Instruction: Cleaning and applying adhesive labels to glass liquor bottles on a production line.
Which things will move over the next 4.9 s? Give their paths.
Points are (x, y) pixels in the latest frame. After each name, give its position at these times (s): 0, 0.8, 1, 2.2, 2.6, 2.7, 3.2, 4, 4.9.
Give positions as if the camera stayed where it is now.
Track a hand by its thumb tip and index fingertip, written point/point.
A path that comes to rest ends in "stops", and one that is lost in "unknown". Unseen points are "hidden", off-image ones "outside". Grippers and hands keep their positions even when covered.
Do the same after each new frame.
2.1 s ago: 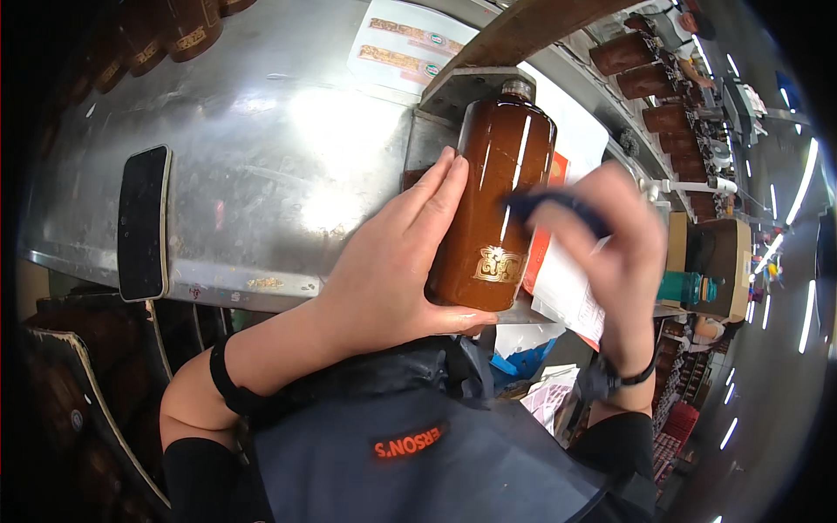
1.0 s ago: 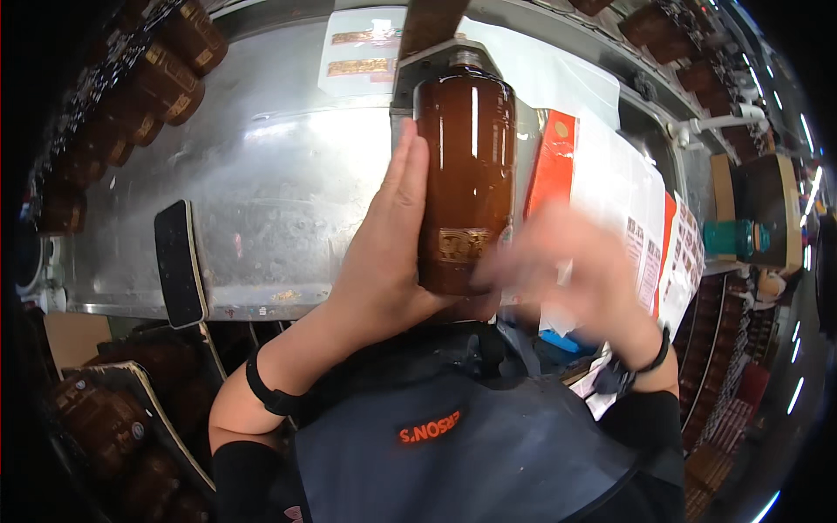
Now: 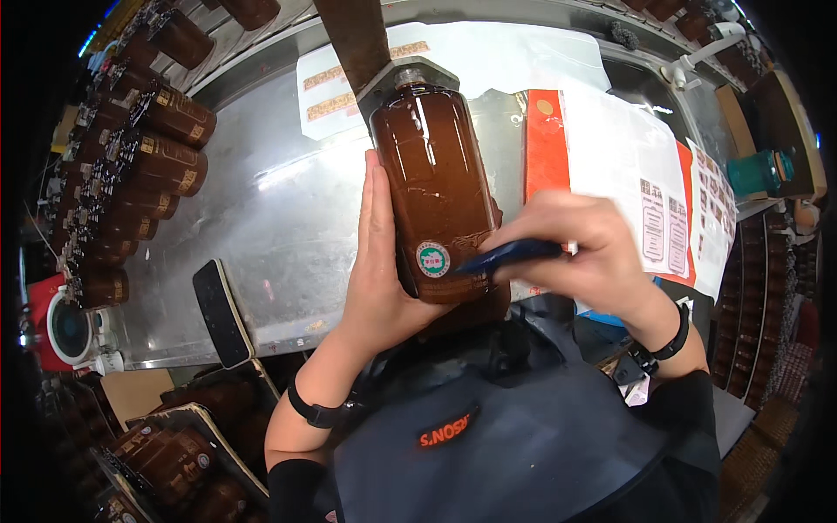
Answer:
brown glass bottle with gold label: (434, 190) (434, 189) (431, 190) (412, 184) (400, 195) (369, 198) (287, 227) (222, 254) (373, 179)
blue squeegee: (507, 255) (498, 229) (514, 262) hidden (475, 111) (448, 117) (295, 168) (374, 112) outside
left hand: (474, 279)/(378, 157) (462, 290)/(393, 167) (454, 289)/(414, 176) (458, 288)/(400, 184) (432, 297)/(364, 180) (412, 308)/(338, 184) (326, 328)/(260, 210) (250, 339)/(186, 260) (206, 357)/(148, 295)
right hand: (530, 215)/(520, 195) (512, 232)/(489, 216) (522, 215)/(512, 192) (466, 237)/(452, 208) (426, 236)/(413, 214) (404, 294)/(385, 281) (279, 237)/(273, 206) (369, 63)/(351, 51) unknown

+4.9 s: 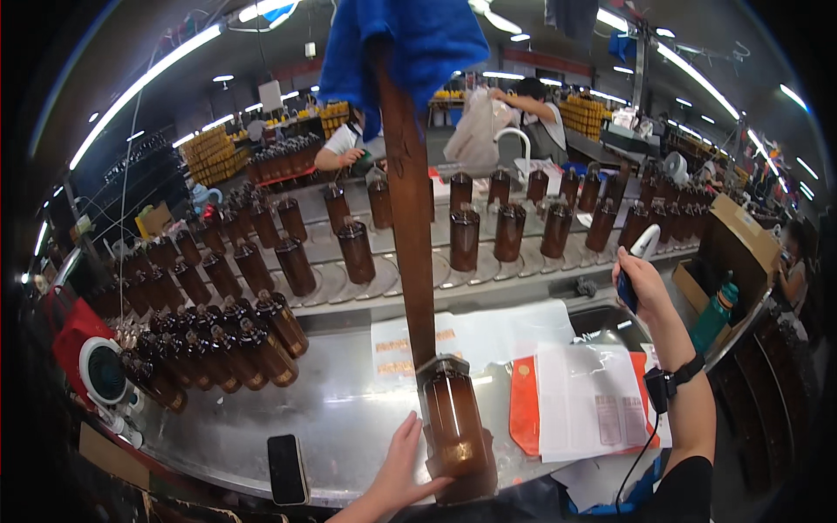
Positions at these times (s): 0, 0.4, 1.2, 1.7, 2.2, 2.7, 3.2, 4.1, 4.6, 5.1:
blue squeegee: (626, 292) (616, 281) (578, 280) (552, 291) (489, 295) (465, 274) (462, 180) (400, 187) (397, 185) (502, 141)
large full sheet of gold decals: hidden hidden hidden hidden hidden hidden hidden (406, 95) (406, 95) (473, 87)
left hand: (448, 479)/(418, 419) (429, 493)/(398, 430) (375, 489)/(346, 428) (338, 495)/(310, 437) (303, 498)/(276, 445) (277, 487)/(257, 441) (267, 504)/(261, 462) (272, 499)/(283, 473) (243, 492)/(252, 467) (194, 478)/(192, 453)
right hand: (621, 248)/(616, 275) (604, 235)/(600, 263) (563, 233)/(562, 260) (532, 238)/(533, 269) (469, 241)/(475, 275) (446, 231)/(453, 258) (440, 144)/(453, 163) (391, 159)/(400, 174) (399, 159)/(425, 165) (500, 124)/(525, 138)

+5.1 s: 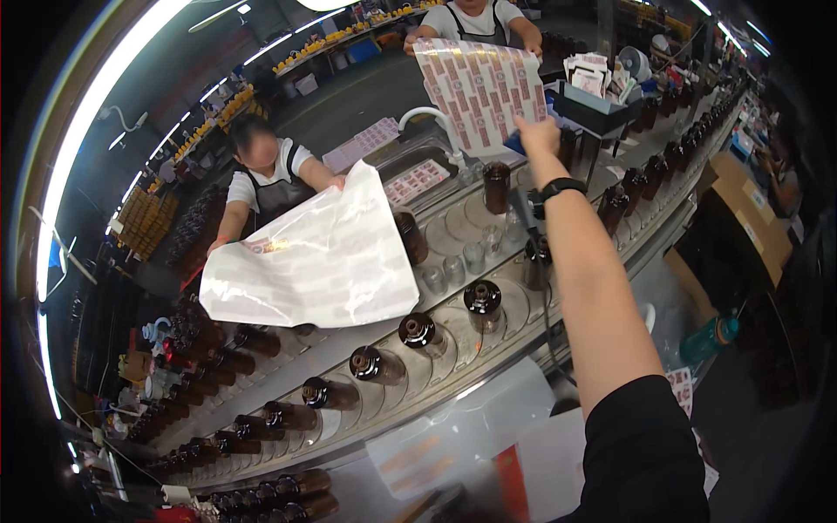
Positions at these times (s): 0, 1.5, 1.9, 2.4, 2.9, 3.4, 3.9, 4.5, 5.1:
blue squeegee: (519, 141) (538, 72) (542, 14) hidden hidden hidden hidden hidden hidden
large full sheet of gold decals: (481, 94) (457, 82) (447, 159) (434, 382) (422, 518) outside outside outside outside
white backing sheet with two gold decals: (458, 429) (458, 429) (458, 429) (458, 429) (458, 429) (458, 429) (458, 429) (404, 413) (362, 455)
left hand: outside outside outside (332, 518)/(333, 512) (327, 472)/(325, 465) (315, 469)/(321, 467) (331, 448)/(318, 449) (340, 440)/(331, 427) (278, 471)/(278, 466)
right hand: (513, 121)/(543, 127) (511, 53)/(514, 58) outside unknown

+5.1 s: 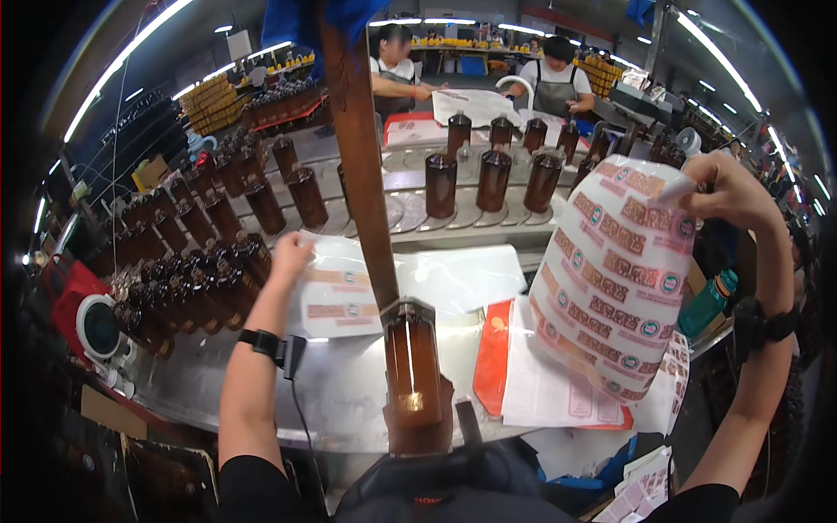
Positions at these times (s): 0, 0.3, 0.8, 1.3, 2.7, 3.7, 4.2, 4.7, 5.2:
blue squeegee: hidden hidden hidden hidden hidden (558, 236) (562, 267) (585, 255) (568, 264)
large full sheet of gold decals: (612, 275) (605, 283) (505, 249) (519, 253) (513, 263) (448, 273) (453, 270) (453, 246) (448, 271)
white backing sheet with two gold decals: (408, 281) (312, 318) (321, 356) stops
left hand: (310, 246)/(311, 244) (205, 283)/(208, 281) (268, 259)/(275, 252) (258, 442)/(241, 440) (433, 220)/(456, 236) (351, 259)/(353, 264) (348, 257)/(351, 256) (335, 239)/(338, 233) (340, 244)/(340, 248)
right hand: (690, 207)/(677, 199) (676, 188)/(669, 176) (563, 149)/(551, 133) (569, 205)/(562, 194) (586, 159)/(574, 156) (528, 220)/(540, 223) (544, 249)/(549, 259) (562, 236)/(562, 241) (548, 245)/(553, 252)

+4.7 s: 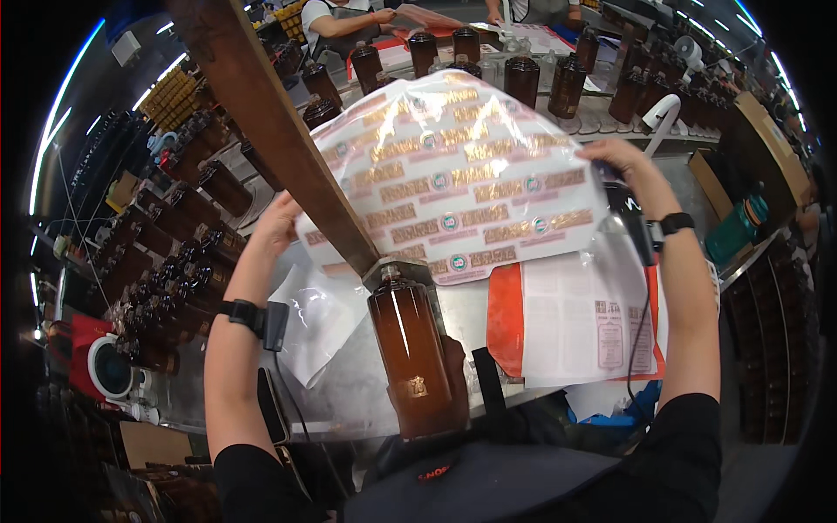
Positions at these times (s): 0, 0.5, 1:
blue squeegee: (605, 173) (585, 183) (586, 193)
large full sheet of gold decals: (445, 177) (445, 205) (452, 200)
left hand: (307, 197)/(310, 188) (318, 199)/(319, 203) (327, 210)/(325, 198)
right hand: (575, 151)/(576, 156) (559, 162)/(566, 169) (566, 173)/(564, 168)

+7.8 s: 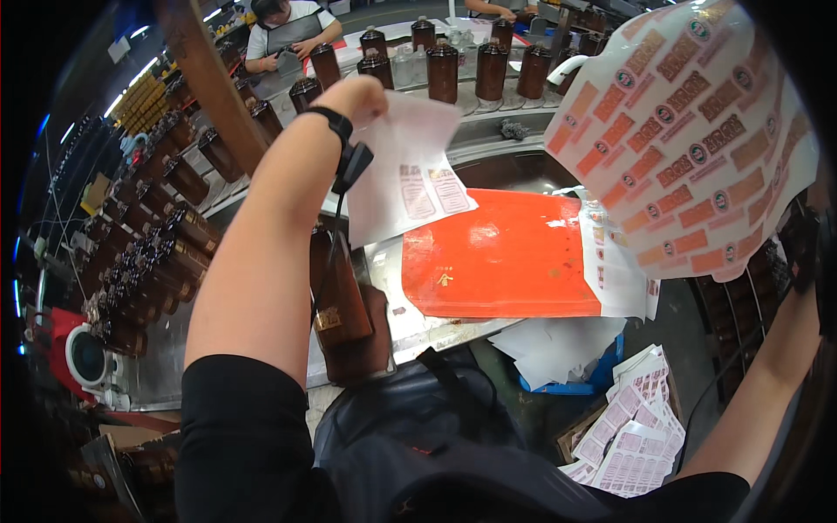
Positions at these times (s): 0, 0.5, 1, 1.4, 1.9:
large full sheet of gold decals: (680, 144) (665, 148) (638, 156) (594, 170) (604, 166)
white sheet with two pink labels: (403, 170) (386, 185) stops
orange plastic mat: (497, 255) (508, 253) (495, 263) (507, 287) (508, 327)
left hand: (376, 123)/(376, 117) (464, 302)/(463, 274) (440, 314)/(447, 291) (464, 371)/(463, 351) (423, 172)/(456, 197)

